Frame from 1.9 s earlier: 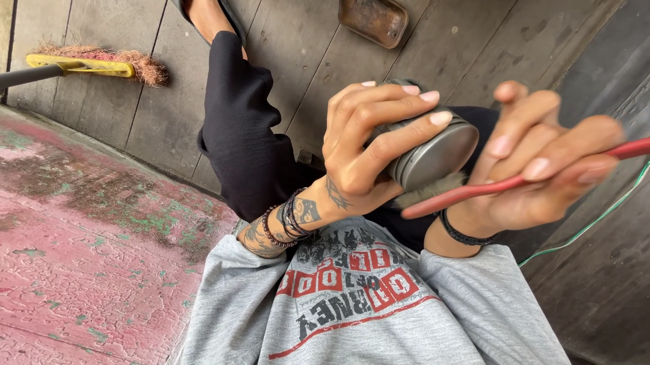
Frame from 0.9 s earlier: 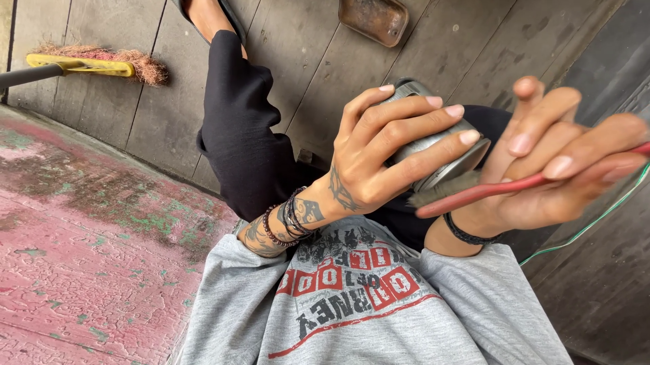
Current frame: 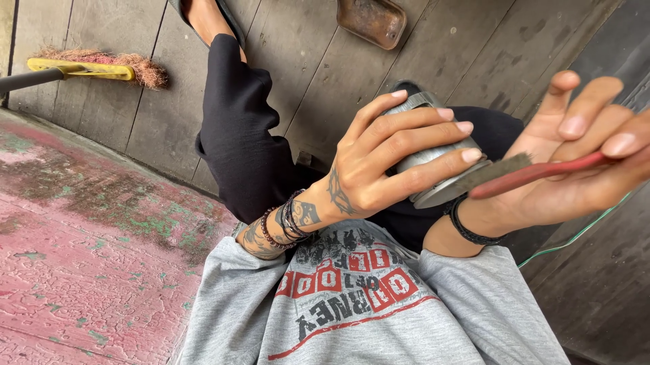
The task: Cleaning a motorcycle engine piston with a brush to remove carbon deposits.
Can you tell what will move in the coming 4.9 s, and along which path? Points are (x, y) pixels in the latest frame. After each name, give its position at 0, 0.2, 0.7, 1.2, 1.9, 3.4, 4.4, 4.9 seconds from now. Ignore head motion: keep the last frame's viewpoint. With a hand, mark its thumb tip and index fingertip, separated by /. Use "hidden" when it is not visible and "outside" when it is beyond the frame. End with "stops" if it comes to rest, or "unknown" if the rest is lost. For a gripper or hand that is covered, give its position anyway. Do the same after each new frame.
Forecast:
gray metal piston: (434, 150) (434, 148) (429, 171) (425, 186) (425, 182) (432, 174) (433, 154) (434, 160)
red-handled wire brush: (584, 163) (563, 169) (584, 166) (552, 196) (555, 182) (528, 193) (524, 186) (547, 169)
left hand: (462, 166)/(475, 152) (458, 163)/(475, 146) (457, 174)/(450, 132) (434, 233)/(464, 154) (432, 235)/(464, 149) (450, 201)/(467, 139) (460, 183)/(470, 125) (465, 187)/(478, 130)
right hand: outside/(617, 150) outside/(594, 156) outside/(616, 153) (645, 171)/(582, 182) (646, 152)/(585, 163) (601, 181)/(541, 184) (603, 178)/(551, 169) (641, 148)/(581, 151)

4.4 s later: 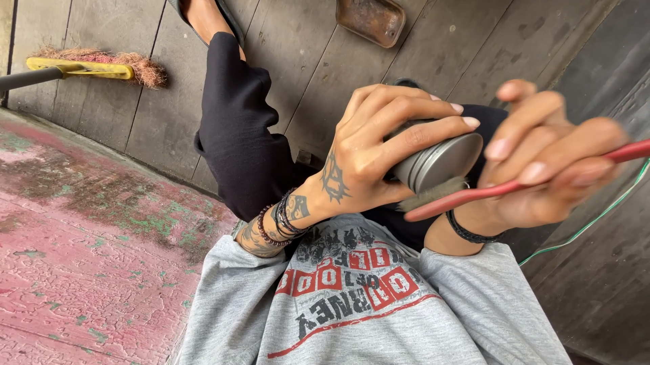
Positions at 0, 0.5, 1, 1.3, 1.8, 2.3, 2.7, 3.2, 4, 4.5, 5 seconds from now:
gray metal piston: (432, 152) (433, 158) (434, 160) (434, 158) (436, 157) (437, 159) (437, 160) (434, 174) (433, 188) (431, 182) (448, 168)
red-handled wire brush: (523, 184) (546, 167) (579, 148) (580, 149) (548, 169) (575, 157) (578, 157) (566, 171) (565, 177) (540, 188) (547, 193)
left hand: (460, 182)/(469, 123) (464, 185)/(477, 128) (459, 172)/(478, 138) (462, 172)/(479, 134) (458, 177)/(477, 139) (461, 174)/(479, 140) (462, 180)/(480, 142) (443, 198)/(465, 142) (451, 211)/(465, 150) (449, 199)/(464, 140) (465, 194)/(479, 123)
right hand: (602, 175)/(550, 167) (640, 145)/(580, 149) outside/(607, 137) outside/(611, 137) (642, 156)/(580, 152) outside/(606, 149) outside/(609, 147) outside/(597, 161) outside/(597, 160) (625, 166)/(559, 175) (635, 175)/(558, 185)

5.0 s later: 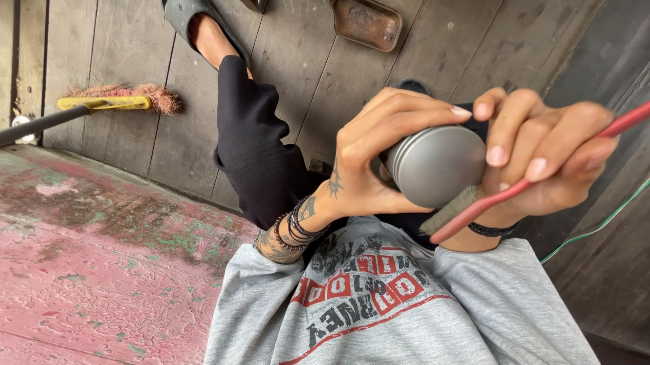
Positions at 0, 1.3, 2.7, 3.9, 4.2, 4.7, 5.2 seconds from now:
gray metal piston: (434, 164) (426, 190) (419, 201) (413, 195) (412, 195) (411, 189) (415, 194)
red-handled wire brush: (533, 178) (527, 92) (533, 116) (530, 126) (522, 117) (543, 113) (546, 106)
left hand: (456, 188)/(455, 118) (439, 228)/(454, 154) (433, 241)/(450, 162) (433, 228)/(445, 154) (431, 230)/(443, 155) (431, 225)/(441, 146) (431, 229)/(443, 154)
right hand: (614, 151)/(545, 170) (537, 51)/(498, 66) (518, 101)/(481, 115) (530, 95)/(484, 116) (523, 94)/(469, 121) (555, 73)/(513, 85) (558, 68)/(525, 44)

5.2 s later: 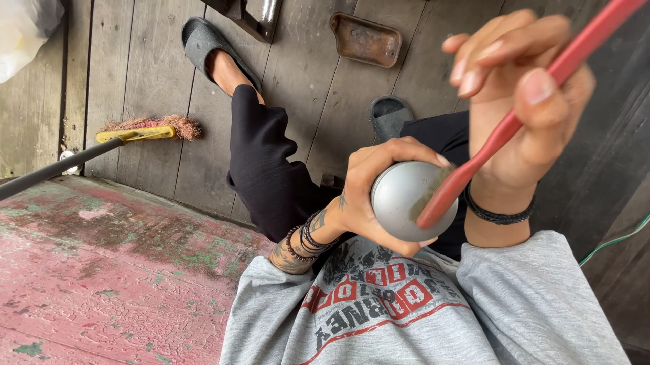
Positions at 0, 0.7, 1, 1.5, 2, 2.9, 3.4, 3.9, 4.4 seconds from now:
red-handled wire brush: (523, 112) (518, 118) (488, 129) (523, 122) hidden hidden hidden (616, 238) (548, 103)
left hand: (432, 234)/(437, 161) (434, 230)/(438, 155) (442, 225)/(437, 161) (431, 231)/(435, 154) (429, 228)/(439, 160) (426, 237)/(434, 163) (426, 238)/(434, 163) (424, 241)/(436, 170) (432, 237)/(433, 165)
right hand: (529, 76)/(496, 55) (514, 91)/(486, 69) (480, 107)/(446, 94) (527, 104)/(501, 105) outside (553, 176)/(559, 184) outside (637, 203)/(630, 221) (580, 64)/(551, 69)

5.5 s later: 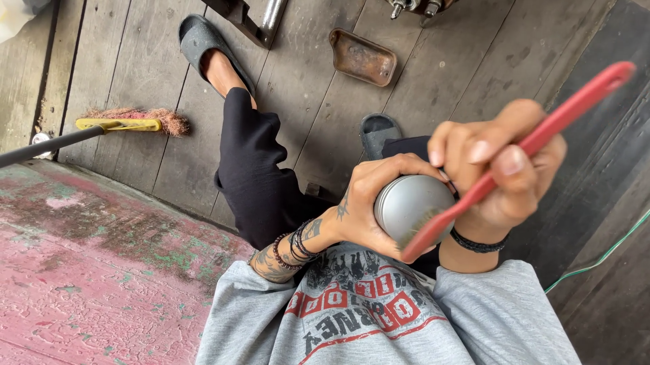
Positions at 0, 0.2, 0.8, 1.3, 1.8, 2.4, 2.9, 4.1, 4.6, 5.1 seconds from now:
gray metal piston: (414, 212) (412, 210) (414, 210) (414, 206) (413, 202) (415, 208) (414, 206) (409, 187) (400, 175) (397, 180)
red-handled wire brush: (508, 165) (528, 134) (522, 159) (521, 163) (517, 148) (518, 149) (513, 164) (530, 130) (513, 134) (511, 141)
left hand: (436, 241)/(438, 179) (427, 245)/(432, 171) (429, 245)/(437, 174) (432, 241)/(437, 168) (432, 236)/(431, 162) (435, 240)/(433, 171) (432, 239)/(434, 167) (423, 231)/(431, 152) (371, 140)/(423, 127) (376, 147)/(414, 141)
right hand: (508, 151)/(488, 149) (571, 103)/(546, 108) (554, 148)/(513, 161) (557, 156)/(516, 162) (543, 131)/(513, 145) (562, 128)/(528, 135) (547, 150)/(520, 151) (609, 124)/(558, 112) (550, 110)/(515, 121) (529, 119)/(502, 137)

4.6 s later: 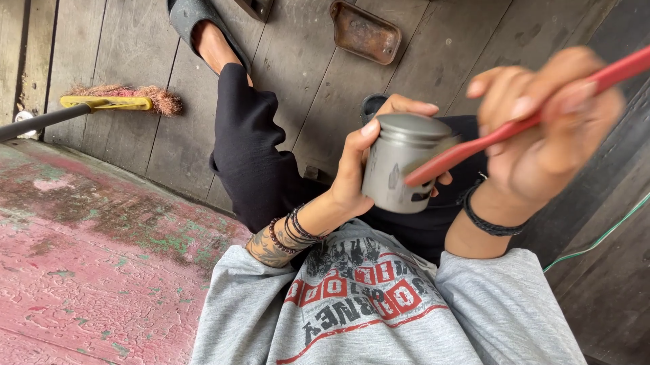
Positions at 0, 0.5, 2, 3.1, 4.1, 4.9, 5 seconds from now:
red-handled wire brush: (530, 120) (528, 127) (529, 138) (509, 152) (528, 143) (528, 147) (516, 150)
left hand: (375, 124)/(431, 112) (381, 133)/(420, 126) (384, 141)/(421, 127) stops
right hand: (575, 93)/(532, 106) (551, 104)/(517, 123) (554, 122)/(521, 133) (489, 163)/(465, 169) (530, 134)/(502, 149) (525, 141)/(498, 155) (505, 151)/(479, 163)

